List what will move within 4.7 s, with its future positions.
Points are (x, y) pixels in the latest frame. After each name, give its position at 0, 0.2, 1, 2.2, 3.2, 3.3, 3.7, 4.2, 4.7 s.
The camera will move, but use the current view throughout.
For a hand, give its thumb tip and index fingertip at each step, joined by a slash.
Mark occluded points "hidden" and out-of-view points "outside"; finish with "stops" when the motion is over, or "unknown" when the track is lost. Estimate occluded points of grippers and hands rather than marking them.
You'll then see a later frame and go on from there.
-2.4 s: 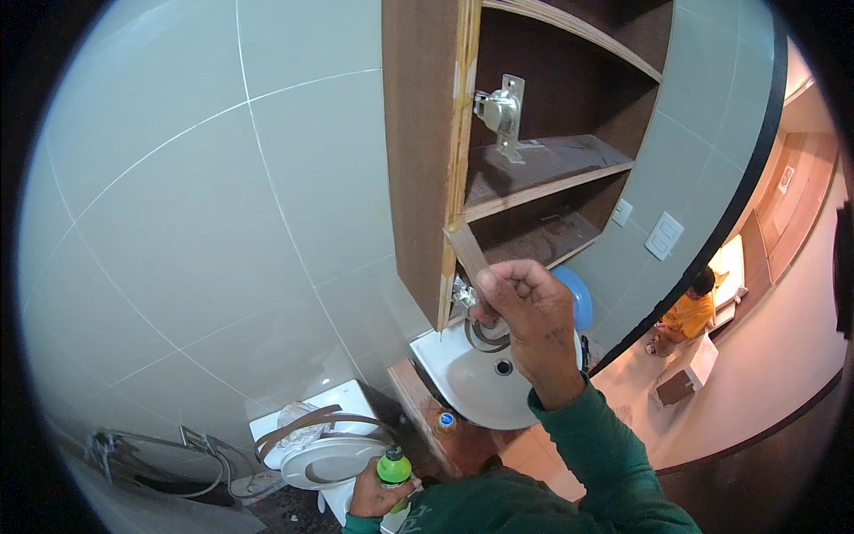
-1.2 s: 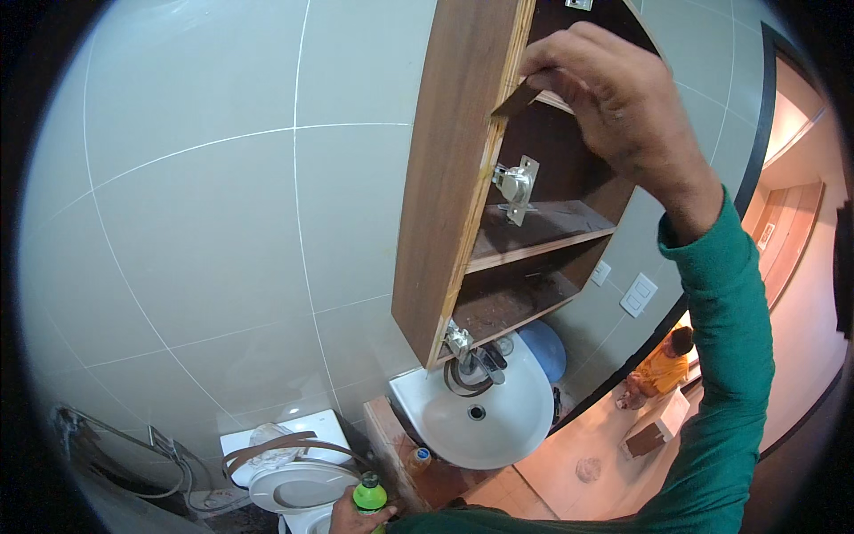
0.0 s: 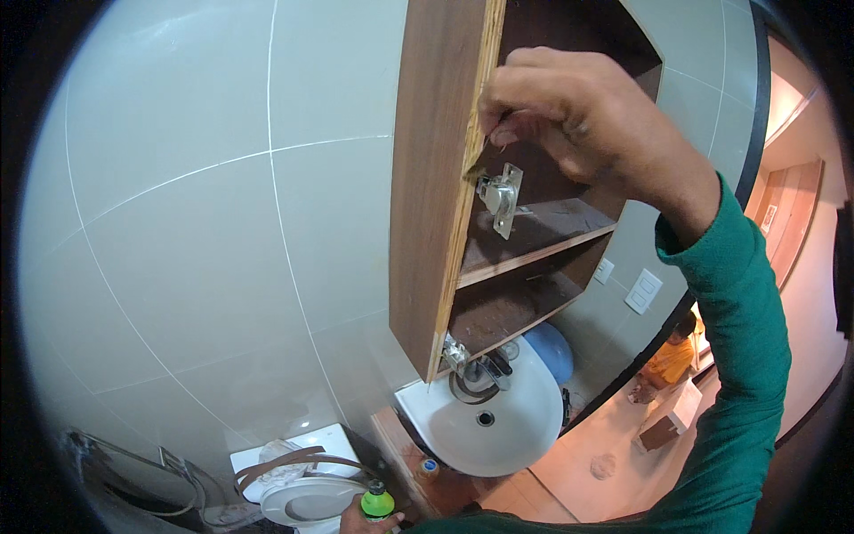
short brown edge-banding strip: (483, 159) (496, 113) (512, 49) (531, 30) (503, 104) (493, 120) (505, 122) (513, 197) (485, 308)
left hand: (395, 516)/(378, 499) (397, 514)/(381, 498) (403, 511)/(380, 486) (407, 508)/(385, 485) (401, 508)/(384, 488) (400, 509)/(384, 490) (403, 509)/(386, 488) (398, 515)/(381, 495) (405, 530)/(379, 517)
right hand: (505, 117)/(509, 112) (513, 87)/(513, 77) (536, 29)/(547, 21) (579, 20)/(574, 14) (533, 71)/(517, 64) (535, 84)/(512, 79) (545, 102)/(535, 87) (559, 186)/(553, 165) (519, 301)/(521, 291)

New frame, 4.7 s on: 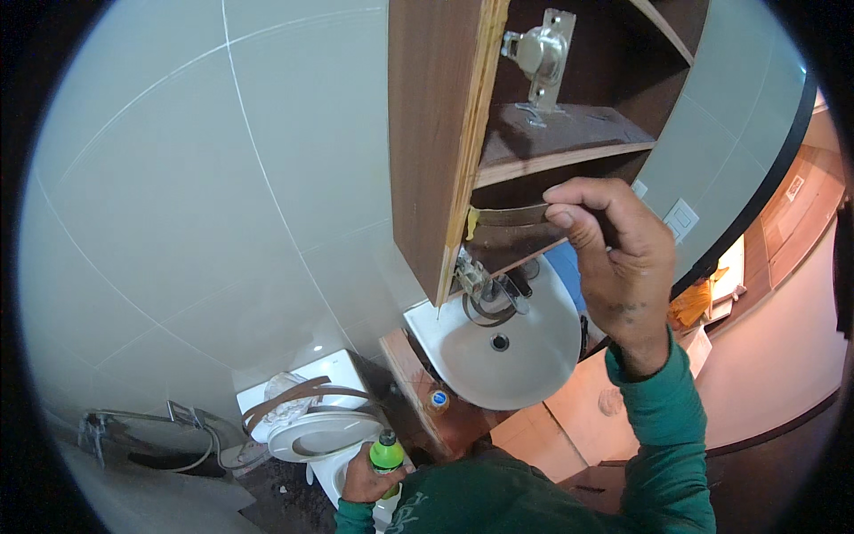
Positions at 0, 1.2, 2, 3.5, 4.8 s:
short brown edge-banding strip: (512, 216) (479, 255) (466, 310) (450, 315) (465, 310)
green glue bottle: (387, 455) (393, 456) (389, 456) (398, 459) (413, 457)
left hand: (411, 469)/(385, 453) (418, 471)/(392, 456) (413, 472)/(390, 452) (420, 475)/(398, 454) (437, 471)/(412, 450)
right hand: (558, 211)/(560, 197) (518, 270)/(506, 247) (484, 333)/(497, 324) (467, 329)/(474, 324) (483, 321)/(489, 310)

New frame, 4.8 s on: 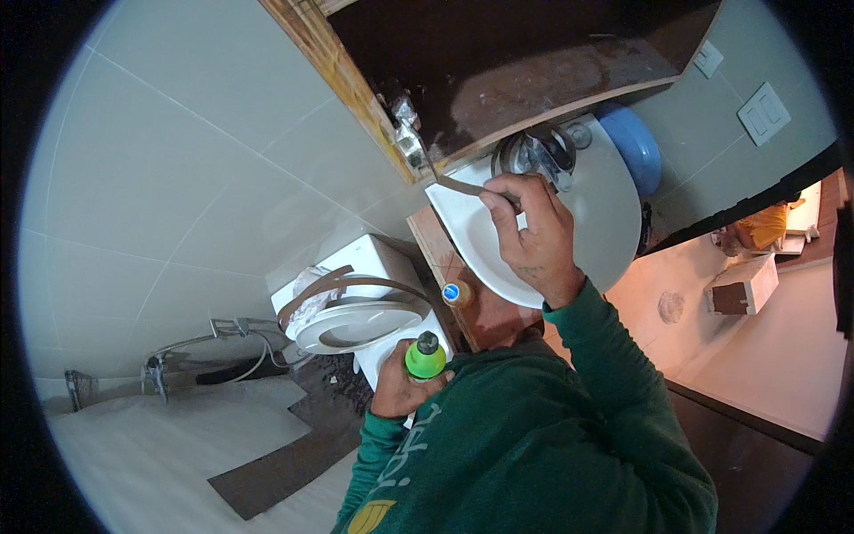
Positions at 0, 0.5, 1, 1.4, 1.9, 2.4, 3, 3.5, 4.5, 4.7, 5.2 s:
short brown edge-banding strip: (462, 187) (502, 145) (460, 209) (454, 185) (376, 113) (407, 130) (396, 138) (392, 163) (386, 143) (387, 152) (382, 141)
green glue bottle: (426, 359) (428, 355) (428, 353) (416, 358) (395, 358) stops
left hand: (449, 378)/(426, 349) (455, 372)/(430, 345) (452, 370)/(428, 345) (441, 376)/(418, 352) (420, 377)/(399, 350) stops
right hand: (487, 201)/(495, 186) (524, 154)/(532, 142) (489, 216)/(497, 205) (470, 206)/(480, 200) (393, 162)/(415, 148) (418, 162)/(443, 159) (409, 185)/(426, 177) (399, 203)/(389, 199) (394, 185)/(374, 189) (389, 186)/(369, 193) (380, 181)/(366, 184)

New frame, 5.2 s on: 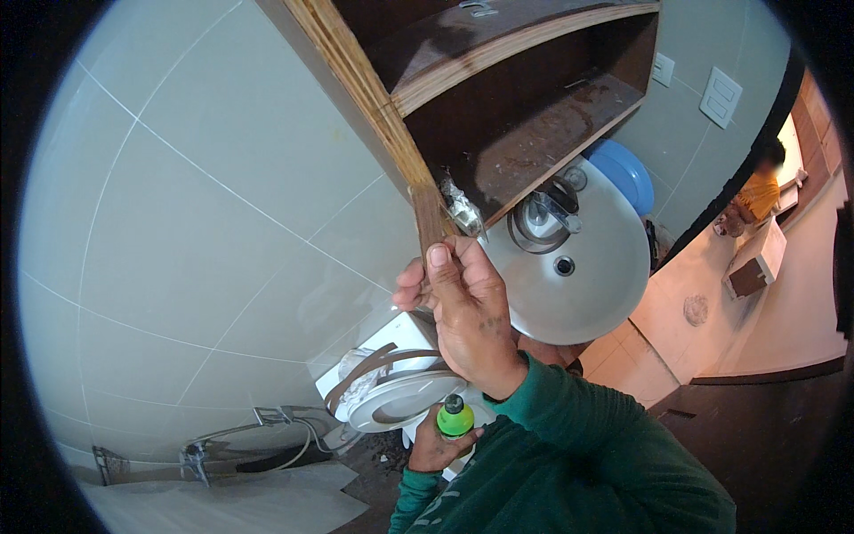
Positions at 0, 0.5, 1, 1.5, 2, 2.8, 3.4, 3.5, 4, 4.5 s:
short brown edge-banding strip: (430, 219) (434, 221) (428, 222) (455, 252) (468, 253) (464, 227) (498, 264) (504, 261) (488, 264) (477, 260)
green glue bottle: (455, 418) (456, 420) (458, 421) (459, 420) (465, 421) (468, 422) (470, 422) stops
left hand: (481, 432)/(456, 410) (483, 434)/(458, 413) (484, 435)/(460, 414) (486, 435)/(462, 417) (489, 436)/(466, 417) (492, 437)/(469, 416) (494, 436)/(469, 414) stops
right hand: (436, 252)/(421, 257) (449, 257)/(435, 260) (442, 253)/(426, 260) (464, 278)/(452, 281) (481, 277)/(468, 281) (476, 246)/(467, 251) (522, 281)/(527, 272) (530, 275)/(532, 265) (510, 279)/(510, 269) (499, 271)/(493, 272)

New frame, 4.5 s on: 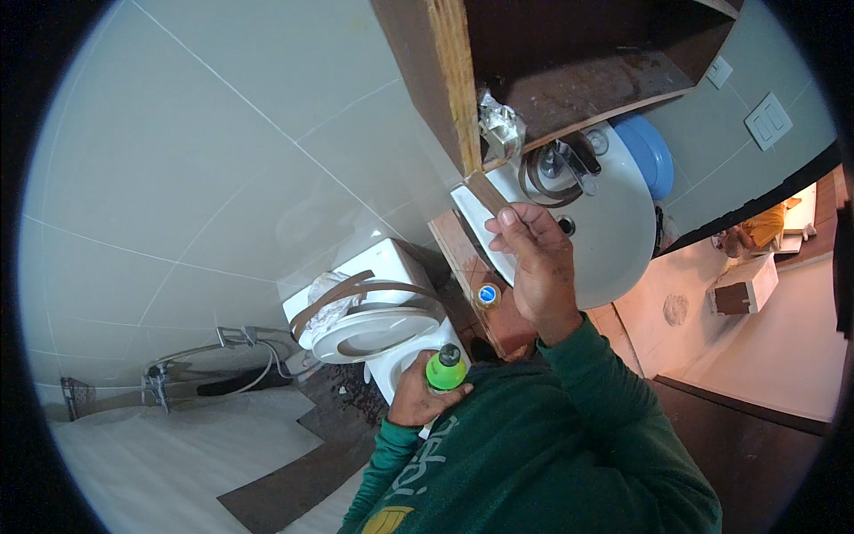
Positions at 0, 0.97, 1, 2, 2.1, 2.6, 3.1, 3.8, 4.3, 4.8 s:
short brown edge-banding strip: (487, 195) (481, 164) (479, 168) (466, 146) (473, 161) (471, 177) (461, 181) (461, 193) (473, 167) (475, 156)
right hand: (511, 213)/(502, 212) (500, 193)/(487, 192) (499, 196)/(486, 195) (477, 184)/(467, 185) (481, 198)/(470, 198) (481, 212)/(473, 212) (460, 217)/(480, 212) (455, 225)/(476, 214) (487, 199)/(477, 187) (480, 189)/(467, 181)

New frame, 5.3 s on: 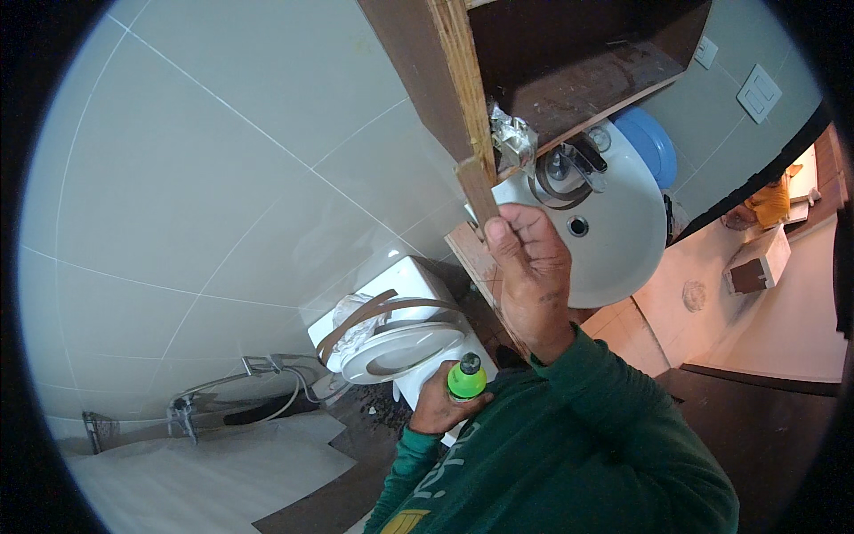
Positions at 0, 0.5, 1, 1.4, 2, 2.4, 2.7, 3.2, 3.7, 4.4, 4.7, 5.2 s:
short brown edge-banding strip: (478, 191) (494, 186) (485, 165) (492, 193) (505, 200) (513, 216) (500, 209) (508, 202) (519, 194) (530, 202) (523, 194) (531, 179)
green glue bottle: (467, 378) (467, 377) (467, 376) (466, 378) (466, 379) (469, 379) (473, 380) (477, 382) (489, 378) (500, 369) (510, 363) (508, 358)
left hand: (491, 397)/(468, 372) (490, 397)/(468, 372) (491, 396)/(469, 373) (489, 397)/(467, 373) (491, 398)/(469, 375) (493, 399)/(470, 374) (497, 401)/(474, 374) (501, 401)/(478, 373) (514, 396)/(489, 370) (528, 386)/(501, 361) (536, 378)/(506, 355) (535, 376)/(507, 353)
right hand: (493, 226)/(493, 214) (515, 215)/(506, 209) (506, 198)/(496, 184) (508, 220)/(497, 217) (525, 225)/(516, 225) (530, 239)/(524, 239) (516, 232)/(513, 228) (528, 222)/(534, 211) (549, 212)/(550, 197) (567, 212)/(565, 193) (561, 208)/(549, 189) (567, 189)/(559, 171)

